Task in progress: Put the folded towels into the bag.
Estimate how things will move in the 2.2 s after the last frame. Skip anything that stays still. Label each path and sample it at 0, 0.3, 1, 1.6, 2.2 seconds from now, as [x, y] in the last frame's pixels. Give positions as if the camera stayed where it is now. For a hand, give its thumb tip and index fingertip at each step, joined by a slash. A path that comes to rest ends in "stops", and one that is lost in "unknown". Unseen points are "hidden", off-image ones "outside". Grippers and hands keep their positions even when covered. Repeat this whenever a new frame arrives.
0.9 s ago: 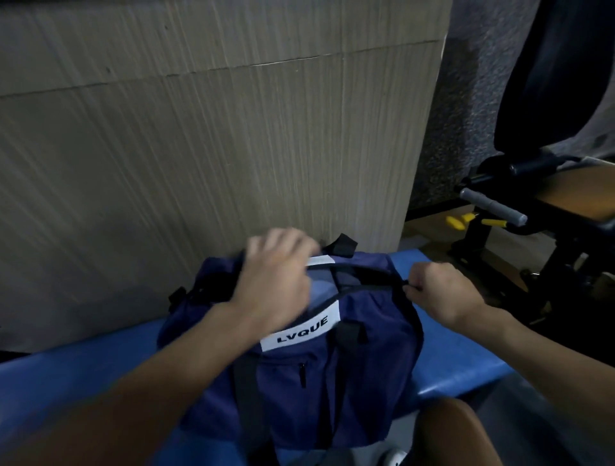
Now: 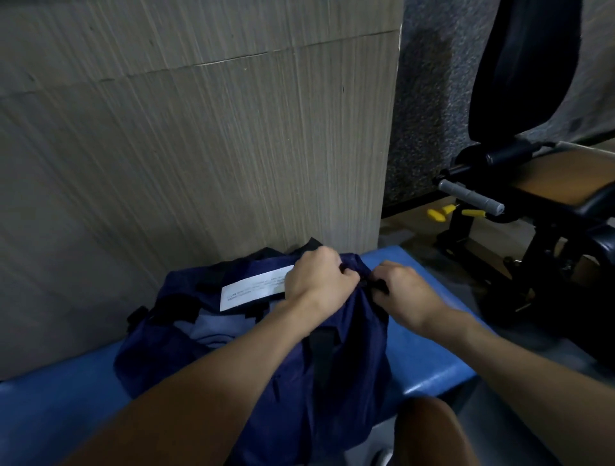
navy blue duffel bag: [264, 354] [263, 363] [263, 362] [260, 357] [176, 337]
left hand: [348, 269]/[339, 279] [291, 280]/[275, 290] [174, 284]/[161, 301] [158, 305]/[162, 296] [35, 273]/[42, 266]
right hand: [375, 289]/[371, 290] [345, 287]/[339, 272] [317, 278]/[313, 276] [311, 269]/[309, 270] [228, 219]/[229, 223]

